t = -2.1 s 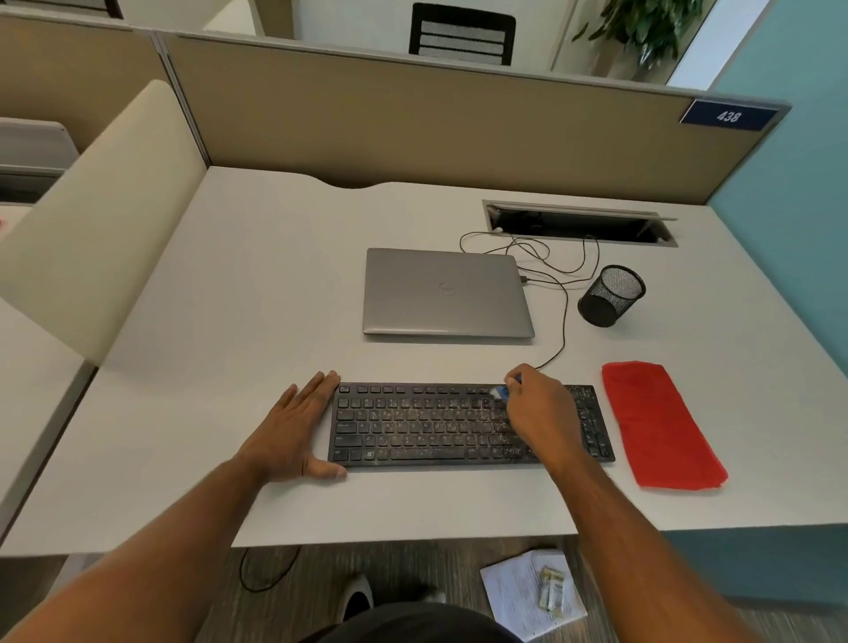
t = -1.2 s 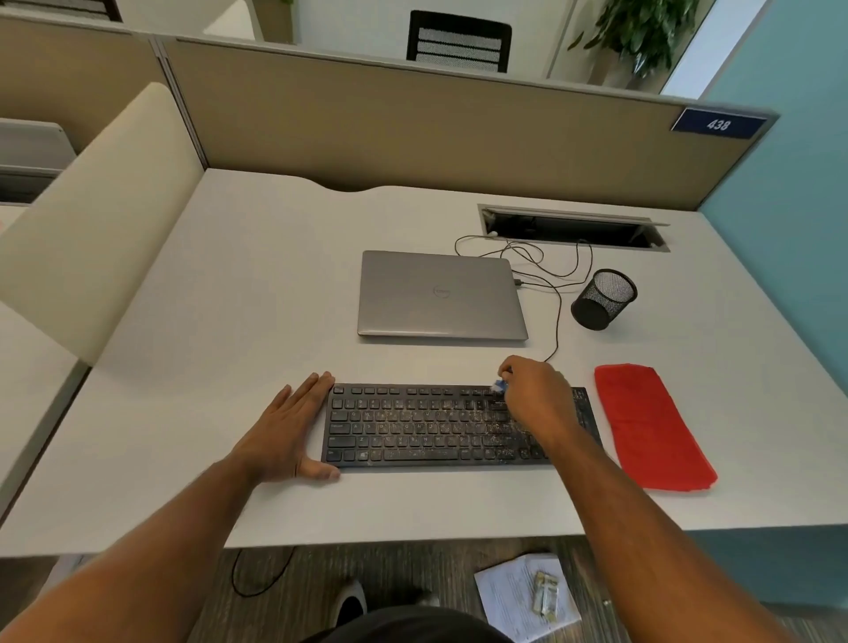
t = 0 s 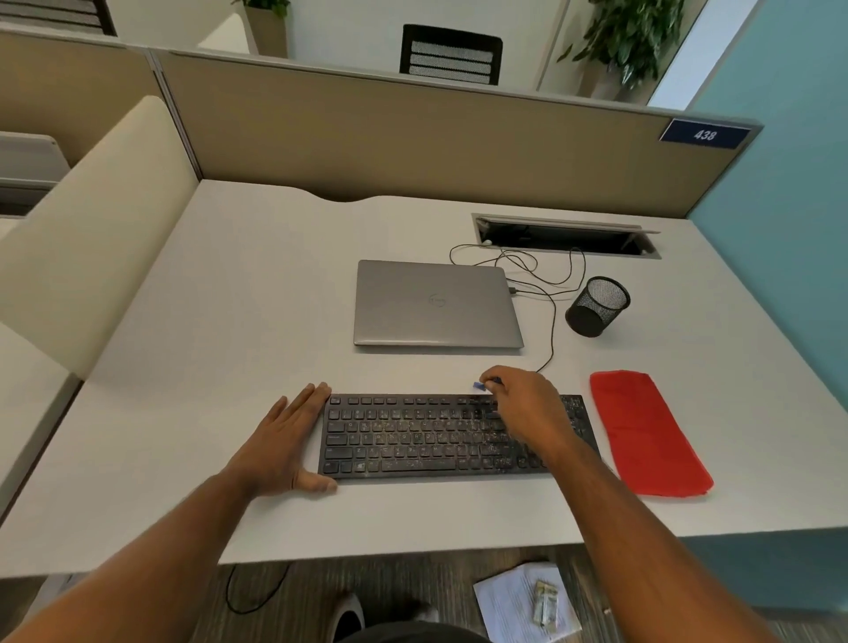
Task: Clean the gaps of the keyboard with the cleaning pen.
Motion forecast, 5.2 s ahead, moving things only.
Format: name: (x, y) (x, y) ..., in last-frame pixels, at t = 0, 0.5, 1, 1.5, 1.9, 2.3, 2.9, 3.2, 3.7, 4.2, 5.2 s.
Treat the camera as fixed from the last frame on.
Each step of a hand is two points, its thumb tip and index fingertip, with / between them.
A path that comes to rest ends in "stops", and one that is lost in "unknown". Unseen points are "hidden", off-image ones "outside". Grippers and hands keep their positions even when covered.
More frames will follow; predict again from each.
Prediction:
small blue cleaning pen brush: (482, 386) (485, 400) (494, 400) (501, 387) (500, 391) (494, 390) (512, 404) (515, 418) (508, 404) (517, 439) (391, 418)
right hand: (493, 382)/(482, 383) (493, 392)/(485, 393) (503, 386)/(496, 390) (510, 380)/(501, 381) (507, 386)/(499, 387) (503, 383)/(494, 382) (520, 389)/(516, 392) (520, 405)/(515, 409) (520, 400)/(512, 401) (520, 422)/(516, 428) (409, 417)/(391, 416)

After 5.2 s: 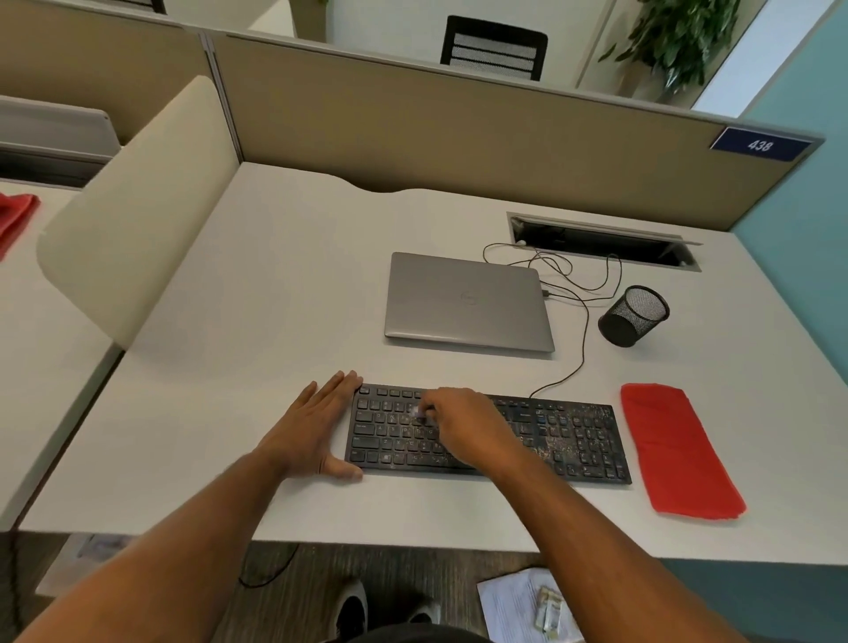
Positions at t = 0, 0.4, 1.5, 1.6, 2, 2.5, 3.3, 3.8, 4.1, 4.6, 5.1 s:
small blue cleaning pen brush: (420, 412) (418, 412) (405, 404) (409, 422) (398, 409) (386, 397) (366, 393) (365, 406) stops
right hand: (438, 413)/(420, 411) (433, 408)/(417, 406) (415, 402)/(403, 402) (414, 407)/(405, 411) (408, 405)/(397, 408) (397, 392)/(388, 396) (378, 389)/(367, 391) (376, 406)/(364, 411) (367, 406)/(355, 405) (375, 406)/(358, 402) (382, 407)/(364, 402)

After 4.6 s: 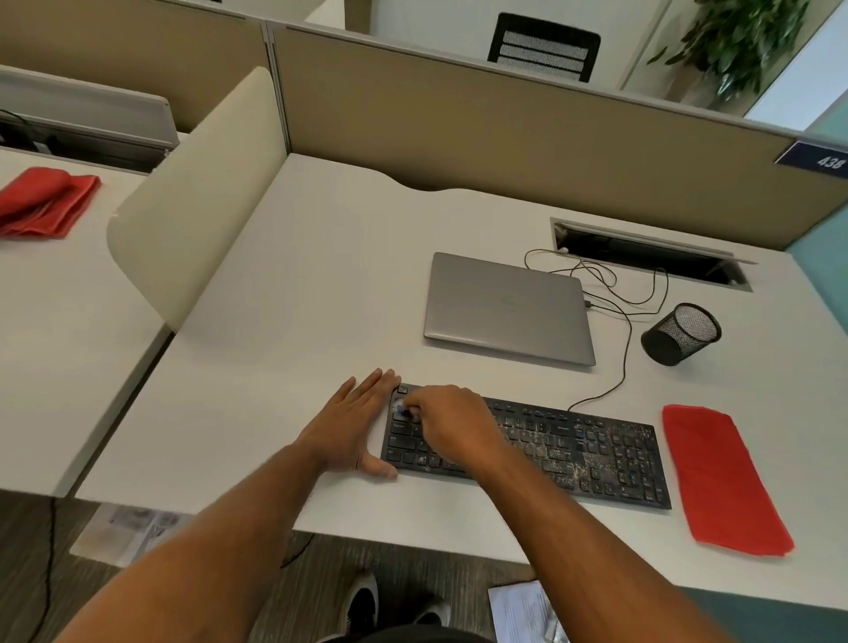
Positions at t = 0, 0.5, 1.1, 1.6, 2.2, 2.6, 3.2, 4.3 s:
small blue cleaning pen brush: (404, 407) (406, 409) (411, 393) (418, 409) (427, 415) (430, 411) (427, 412) (425, 419)
right hand: (416, 408)/(399, 402) (423, 409)/(405, 402) (425, 395)/(410, 390) (433, 410)/(417, 404) (438, 410)/(427, 406) (451, 417)/(429, 408) (445, 414)/(424, 401) (444, 428)/(421, 416)

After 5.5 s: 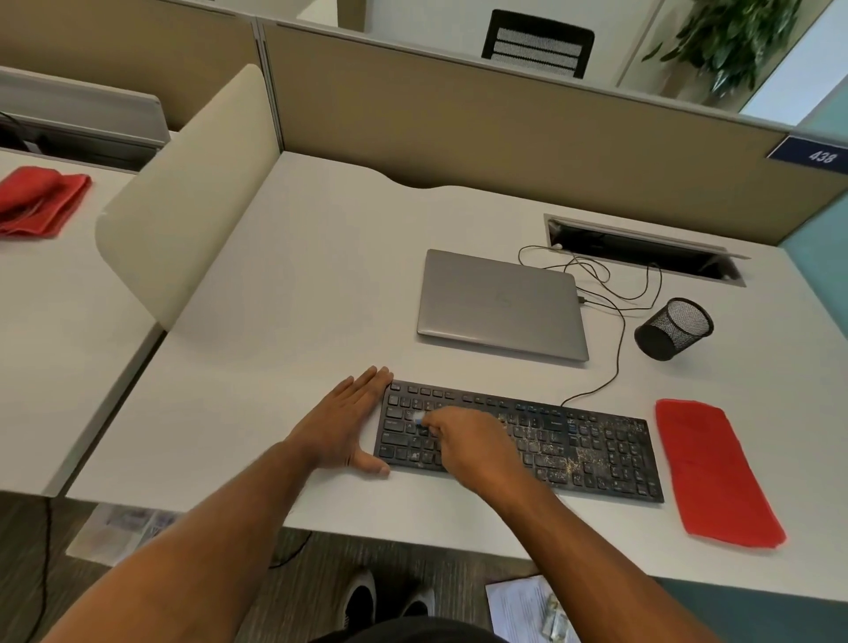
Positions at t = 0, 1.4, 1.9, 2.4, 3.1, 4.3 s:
small blue cleaning pen brush: (420, 418) (409, 425) (419, 429) (417, 431) (419, 428) (438, 410)
right hand: (443, 426)/(416, 407) (427, 433)/(405, 415) (436, 431)/(419, 425) (439, 432)/(420, 428) (434, 424)/(420, 421) (441, 404)/(436, 412)

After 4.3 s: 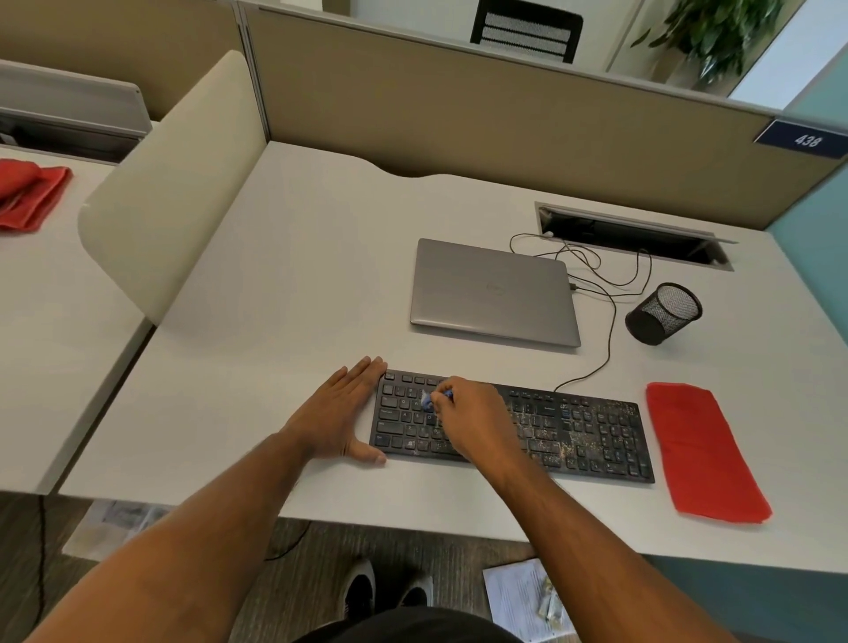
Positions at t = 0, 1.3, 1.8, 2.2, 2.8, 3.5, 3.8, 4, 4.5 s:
small blue cleaning pen brush: (432, 398) (426, 419) (429, 411) (418, 410) (452, 414) (427, 424) (413, 421) (418, 407) (408, 418)
right hand: (435, 391)/(430, 400) (430, 403)/(429, 410) (446, 406)/(441, 407) (431, 403)/(425, 406) (459, 402)/(459, 406) (438, 416)/(425, 418) (433, 422)/(416, 421) (434, 411)/(418, 411) (429, 416)/(417, 418)

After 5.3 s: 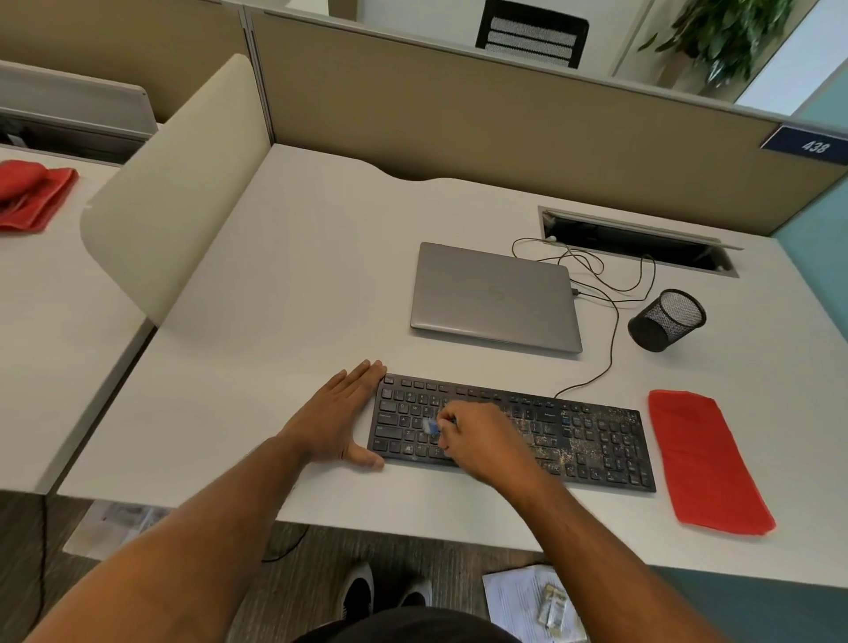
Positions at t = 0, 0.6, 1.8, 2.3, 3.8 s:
small blue cleaning pen brush: (433, 426) (433, 447) (425, 418) (425, 447) (429, 469)
right hand: (441, 420)/(438, 434) (445, 430)/(437, 442) (443, 417)/(430, 423) (437, 433)/(428, 444) (442, 451)/(435, 463)

